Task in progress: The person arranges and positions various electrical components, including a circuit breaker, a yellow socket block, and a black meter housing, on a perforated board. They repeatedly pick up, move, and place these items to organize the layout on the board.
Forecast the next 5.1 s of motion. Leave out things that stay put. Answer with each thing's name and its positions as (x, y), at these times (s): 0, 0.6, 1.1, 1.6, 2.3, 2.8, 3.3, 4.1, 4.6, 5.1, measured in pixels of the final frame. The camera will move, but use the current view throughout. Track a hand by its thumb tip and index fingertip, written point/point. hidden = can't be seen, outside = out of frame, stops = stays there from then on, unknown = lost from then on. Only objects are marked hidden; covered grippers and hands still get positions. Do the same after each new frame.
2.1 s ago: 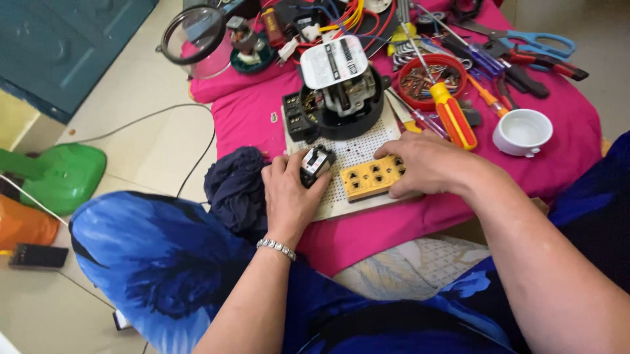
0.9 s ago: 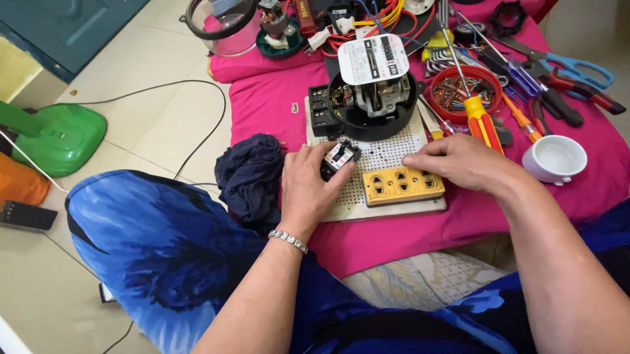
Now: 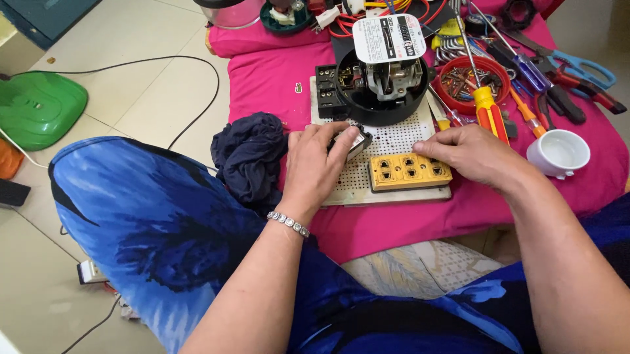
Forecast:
white perforated board: (380, 137) (380, 137) (380, 137) (380, 137) (379, 130) (383, 128) (382, 129) (386, 129) (382, 117) (389, 109)
black and white circuit breaker: (356, 144) (350, 143) (350, 143) (350, 143) (345, 136) (349, 134) (348, 140) (366, 146) (372, 137) (374, 131)
yellow socket block: (409, 170) (412, 170) (412, 169) (412, 169) (410, 158) (420, 155) (419, 159) (446, 146) (439, 116) (444, 108)
black electric meter with white faceplate: (381, 79) (381, 79) (381, 79) (381, 79) (376, 72) (379, 70) (375, 74) (357, 74) (337, 76) (337, 75)
left hand: (352, 135)/(347, 128) (306, 114)/(313, 123) (315, 116)/(316, 124) (313, 117)/(316, 127) (300, 103)/(328, 117) (306, 104)/(320, 118) (310, 108)/(315, 127) (310, 136)/(330, 146) (320, 141)/(337, 149) (328, 141)/(339, 145)
right hand: (419, 150)/(424, 153) (422, 148)/(428, 151) (443, 139)/(450, 146) (442, 135)/(445, 153) (447, 125)/(438, 146) (463, 126)/(441, 140) (454, 134)/(446, 141) (463, 111)/(452, 122) (442, 84)/(438, 97) (482, 65)/(460, 80)

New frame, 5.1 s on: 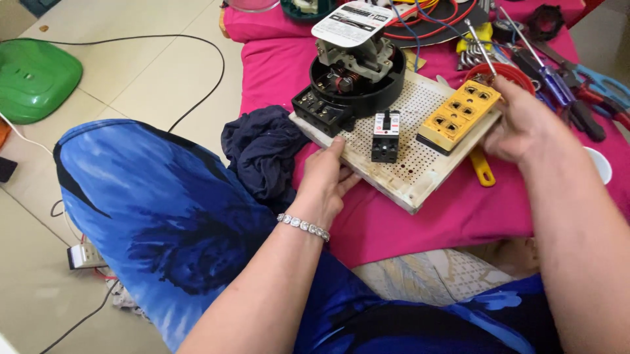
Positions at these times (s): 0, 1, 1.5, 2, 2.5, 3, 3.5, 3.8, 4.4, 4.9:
black and white circuit breaker: (386, 134) (397, 134) (402, 134) (401, 132) (395, 133) (419, 156) (418, 157) (419, 157) (420, 152) (418, 148)
left hand: (338, 139)/(347, 145) (360, 139)/(348, 150) (366, 144)/(352, 159) (422, 156)/(383, 121) (392, 158)/(385, 118) (390, 166)/(419, 123) (405, 176)/(417, 119) (415, 181)/(418, 115) (421, 172)/(413, 106) (399, 165)/(407, 110)
right hand: (502, 77)/(476, 90) (481, 122)/(457, 122) (489, 118)/(457, 118) (492, 118)/(457, 116) (487, 118)/(458, 118) stops

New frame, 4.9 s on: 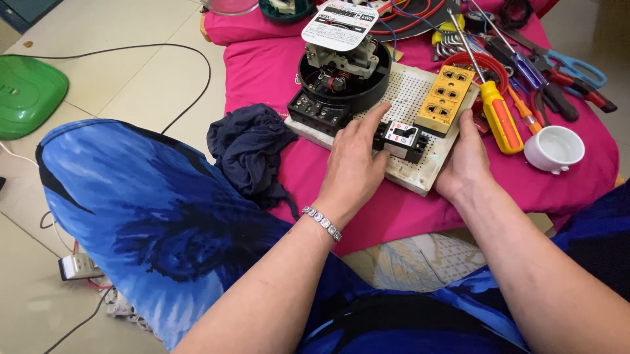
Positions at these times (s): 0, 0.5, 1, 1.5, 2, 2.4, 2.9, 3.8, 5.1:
black and white circuit breaker: (402, 140) (402, 141) (399, 140) (390, 134) stops
left hand: (385, 158)/(388, 103) (419, 166)/(389, 105) (420, 164)/(387, 100) (408, 156)/(376, 96) (411, 158)/(380, 99) stops

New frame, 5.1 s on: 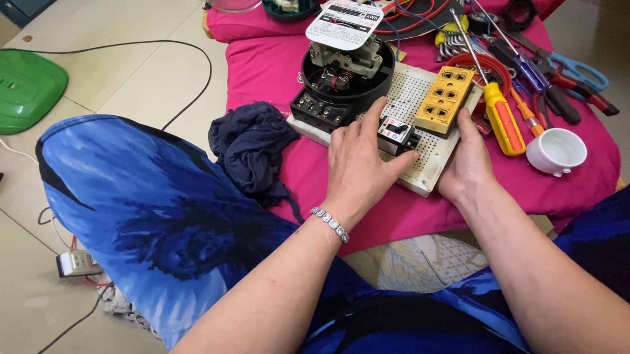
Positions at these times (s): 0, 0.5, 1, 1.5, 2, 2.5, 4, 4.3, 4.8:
white perforated board: (394, 104) (401, 94) (412, 81) (430, 74) (419, 80) (401, 102) (371, 113) stops
yellow socket block: (444, 99) (444, 99) (447, 92) (454, 93) (457, 96) (431, 110) stops
black electric meter with white faceplate: (346, 68) (346, 68) (346, 68) (346, 68) (346, 68) (346, 68) (345, 73) (348, 76) (361, 82)
left hand: (414, 158)/(383, 100) (438, 157)/(418, 89) (465, 119)/(419, 108) (468, 120)/(427, 108) (460, 136)/(432, 82) (290, 103)/(291, 90) (301, 75)/(306, 92) (305, 83)/(304, 81) (314, 86)/(315, 85)
right hand: (467, 104)/(437, 108) (470, 100)/(442, 107) (464, 100)/(444, 110) (478, 91)/(450, 102) (465, 90)/(439, 106) (462, 97)/(443, 106) (434, 71)/(436, 65) (394, 70)/(406, 64) (409, 86)/(412, 72)

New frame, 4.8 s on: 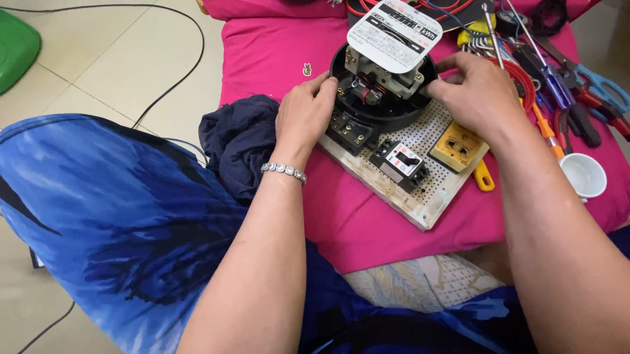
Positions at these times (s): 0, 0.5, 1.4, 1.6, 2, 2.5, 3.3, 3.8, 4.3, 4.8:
black and white circuit breaker: (400, 165) (400, 165) (430, 179) (424, 176) (419, 182) stops
left hand: (331, 82)/(328, 77) (339, 87)/(334, 83) (340, 80)/(335, 81) (340, 80)/(335, 81) (350, 86)/(336, 74) (349, 87)/(334, 76) (344, 87)/(333, 79) (344, 89)/(334, 80) (296, 60)/(311, 66) (286, 67)/(295, 97)
right hand: (437, 90)/(441, 72) (444, 96)/(450, 78) (430, 196)/(440, 165) (424, 192)/(432, 161) (509, 138)/(504, 143) (473, 166)/(483, 151) (467, 168)/(483, 147) (469, 169)/(481, 148) (513, 151)/(522, 137) (463, 115)/(461, 112)

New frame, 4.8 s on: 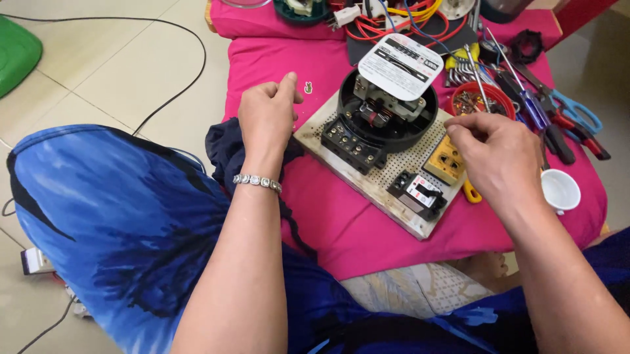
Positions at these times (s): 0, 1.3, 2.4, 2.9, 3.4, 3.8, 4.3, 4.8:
black electric meter with white faceplate: (386, 108) (375, 84) (366, 84) (367, 91) (373, 94) stops
left hand: (291, 78)/(299, 106) (333, 87)/(315, 81) (334, 93)/(316, 88) (338, 104)/(316, 105) (341, 110)/(324, 99) (342, 108)/(325, 98) (349, 108)/(329, 91) (352, 109)/(333, 90)
right hand: (459, 132)/(456, 128) (421, 82)/(423, 51) (395, 136)/(422, 89) (430, 112)/(427, 89) (441, 106)/(435, 100) (439, 108)/(432, 102) (442, 110)/(436, 103) (441, 110)/(437, 102)

